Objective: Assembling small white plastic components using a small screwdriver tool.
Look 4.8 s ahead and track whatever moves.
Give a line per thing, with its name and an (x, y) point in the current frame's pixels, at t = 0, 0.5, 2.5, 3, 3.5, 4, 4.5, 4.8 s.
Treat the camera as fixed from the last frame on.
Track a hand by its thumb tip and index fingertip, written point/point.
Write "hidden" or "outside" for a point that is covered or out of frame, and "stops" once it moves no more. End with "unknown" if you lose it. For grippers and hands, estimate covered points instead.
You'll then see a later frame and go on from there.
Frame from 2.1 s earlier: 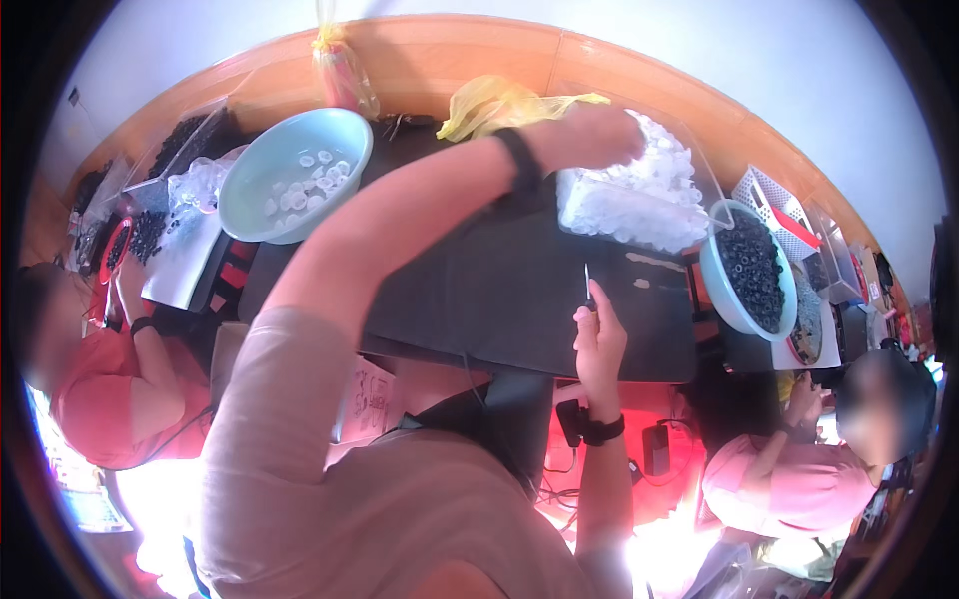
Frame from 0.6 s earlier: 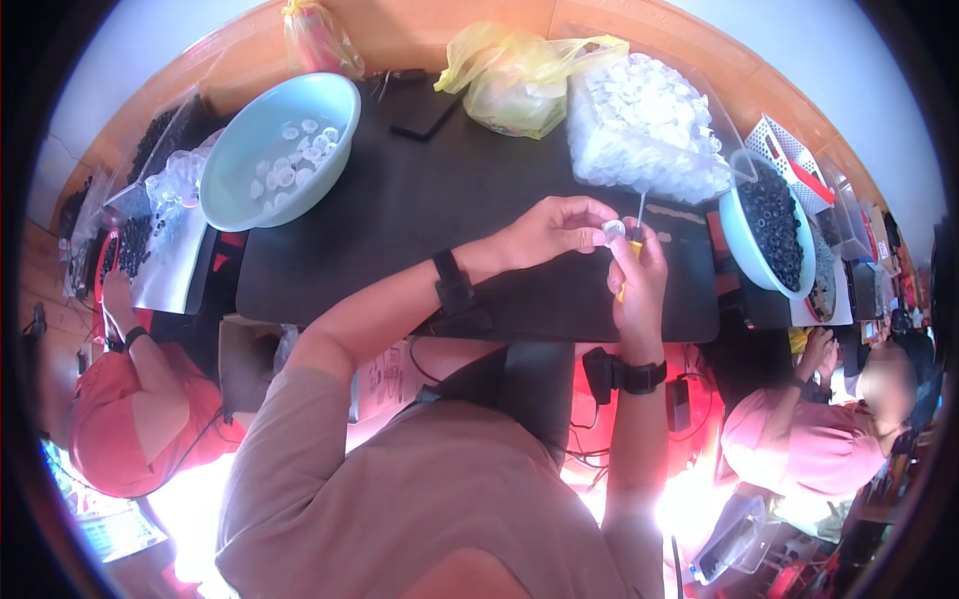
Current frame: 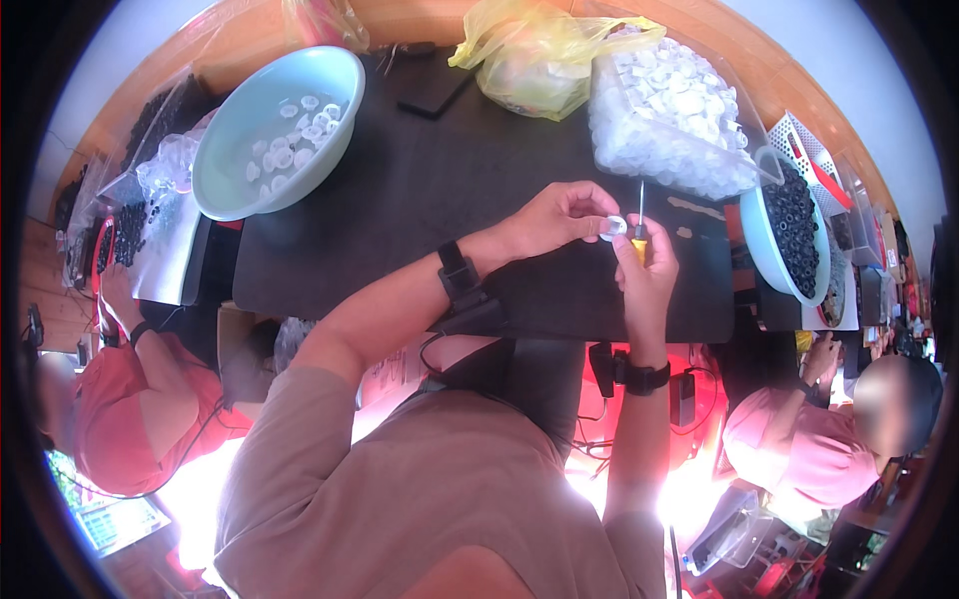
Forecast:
small yellow-handled screwdriver: (640, 235) (633, 240) (626, 271) (626, 266) (627, 267) (625, 268) (625, 272) (631, 273)
right hand: (621, 237)/(629, 218) (614, 242)/(619, 226) (620, 271)/(622, 247) (620, 266)/(622, 243) (623, 269)/(624, 245) (622, 267)/(624, 241) (620, 271)/(619, 246) (627, 272)/(621, 249)

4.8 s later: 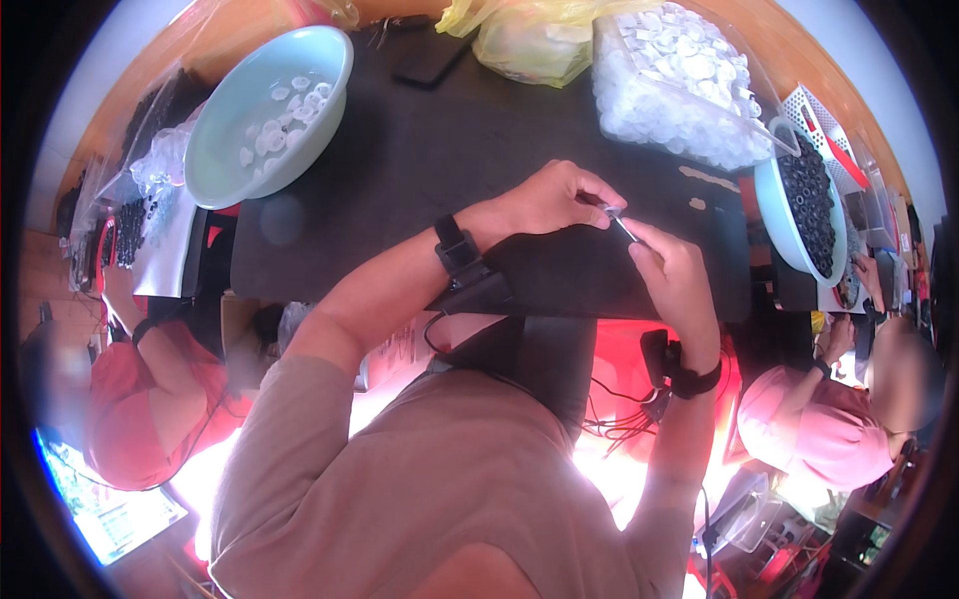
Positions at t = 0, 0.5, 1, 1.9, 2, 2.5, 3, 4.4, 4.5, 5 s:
small yellow-handled screwdriver: (643, 247) (650, 207) (648, 245) (634, 250) (632, 252) (639, 247) (623, 248) (641, 246) stops
left hand: (604, 222)/(620, 207) (613, 215)/(632, 195) (610, 208)/(630, 185) (609, 215)/(630, 194) stops
right hand: (638, 246)/(632, 221) (629, 214)/(642, 175) (645, 246)/(645, 213) (633, 251)/(631, 222) (630, 251)/(627, 222) (637, 250)/(636, 220) (621, 245)/(621, 215) (640, 251)/(638, 221) stops

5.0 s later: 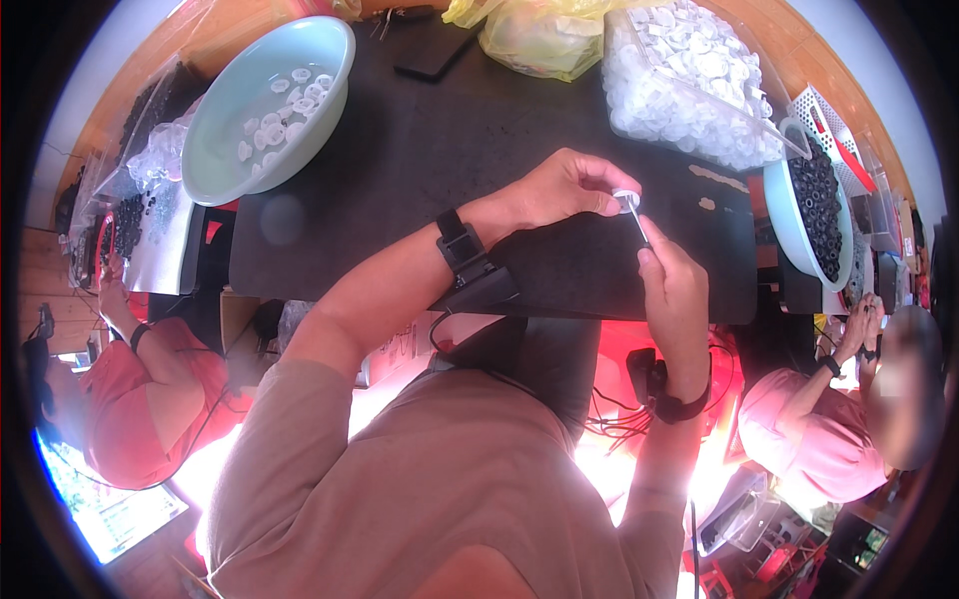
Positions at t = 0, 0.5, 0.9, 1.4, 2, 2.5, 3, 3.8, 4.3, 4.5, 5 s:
small yellow-handled screwdriver: (649, 247) (651, 248) (646, 247) (658, 253) (644, 253) (680, 228) (670, 212) (670, 226) (648, 251) stops
right hand: (648, 250)/(644, 222) (649, 253)/(647, 224) (644, 249)/(642, 218) (652, 257)/(656, 224) (639, 256)/(642, 220) (649, 231)/(672, 194) (642, 215)/(657, 181) (655, 225)/(664, 197) (641, 251)/(649, 216) stops

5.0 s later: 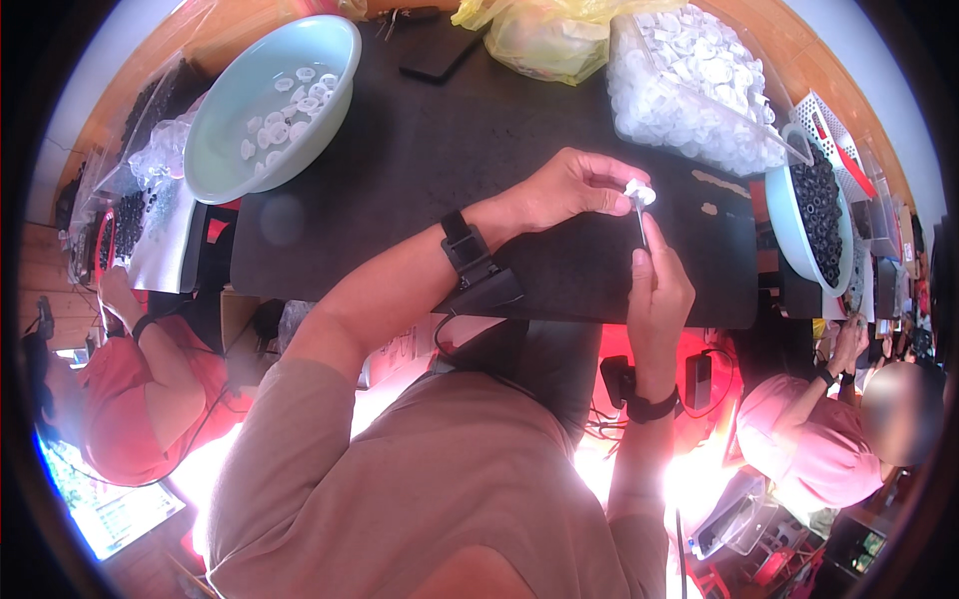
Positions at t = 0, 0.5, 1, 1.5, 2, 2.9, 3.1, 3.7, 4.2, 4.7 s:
small yellow-handled screwdriver: (646, 252) (646, 252) (655, 248) (643, 249) (658, 255) (653, 244) (648, 242) (652, 245) (666, 244) (648, 241)
small round white plastic component: (640, 193) (637, 204) (638, 190) (634, 197) (639, 191) (639, 192) (639, 190) (637, 198) (601, 104) (332, 49)
left hand: (628, 204)/(646, 181) (624, 216)/(644, 194) (628, 202)/(644, 179) (623, 209)/(641, 187) (626, 205)/(645, 181) (628, 203)/(649, 181) (625, 200)/(646, 180) (623, 208)/(643, 189) (578, 119)/(587, 90) (358, 45)/(351, 34)

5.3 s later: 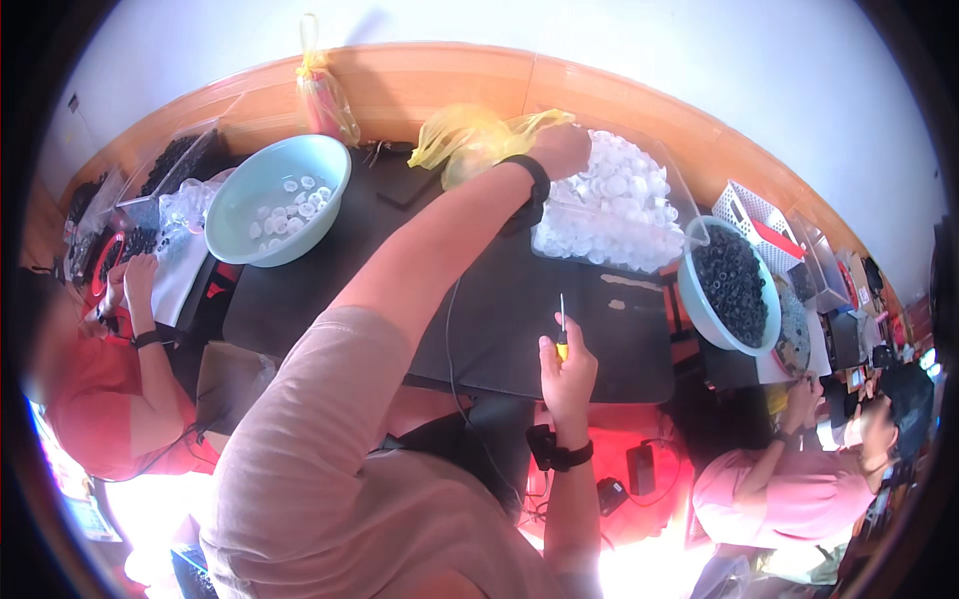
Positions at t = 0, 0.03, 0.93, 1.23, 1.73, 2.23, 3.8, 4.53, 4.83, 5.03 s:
small yellow-handled screwdriver: (563, 338) (563, 339) (602, 321) (599, 316) (581, 316) (581, 312) (563, 335) (562, 335) (585, 319) (577, 310)
small round white plastic component: hidden hidden (584, 279) (570, 310) (554, 309) (550, 294) (550, 293) (543, 306) (551, 310) (552, 304)
left hand: (584, 169)/(579, 161) (584, 169)/(579, 161) (567, 280)/(575, 269) (557, 311)/(569, 300) (546, 317)/(562, 303) (545, 301)/(562, 286) (544, 305)/(560, 285) (537, 319)/(551, 304) (545, 319)/(561, 303) (545, 315)/(561, 299)
right hand: (546, 341)/(559, 320) (545, 341)/(559, 320) (591, 316)/(588, 303) (583, 310)/(578, 300) (557, 312)/(565, 311) (563, 303)/(562, 299) (557, 336)/(562, 311) (558, 337)/(554, 316) (568, 324)/(583, 285) (560, 309)/(578, 276)

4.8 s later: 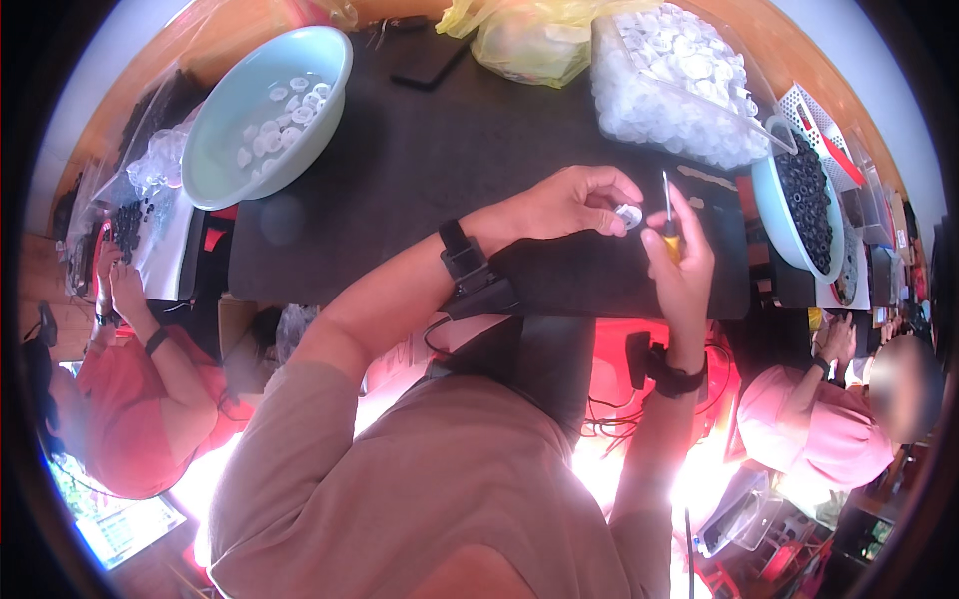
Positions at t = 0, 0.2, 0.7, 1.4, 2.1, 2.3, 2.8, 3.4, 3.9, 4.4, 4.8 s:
small yellow-handled screwdriver: (670, 229) (660, 217) (651, 252) (641, 256) (639, 256) (639, 256) (644, 253) (629, 248) (636, 252) stops
right hand: (649, 234)/(666, 188) (640, 216)/(659, 175) (647, 250)/(653, 213) (638, 257)/(638, 222) (635, 256)/(637, 222) (634, 255)/(635, 221) (640, 253)/(642, 217) (627, 246)/(626, 210) (634, 252)/(634, 218) stops

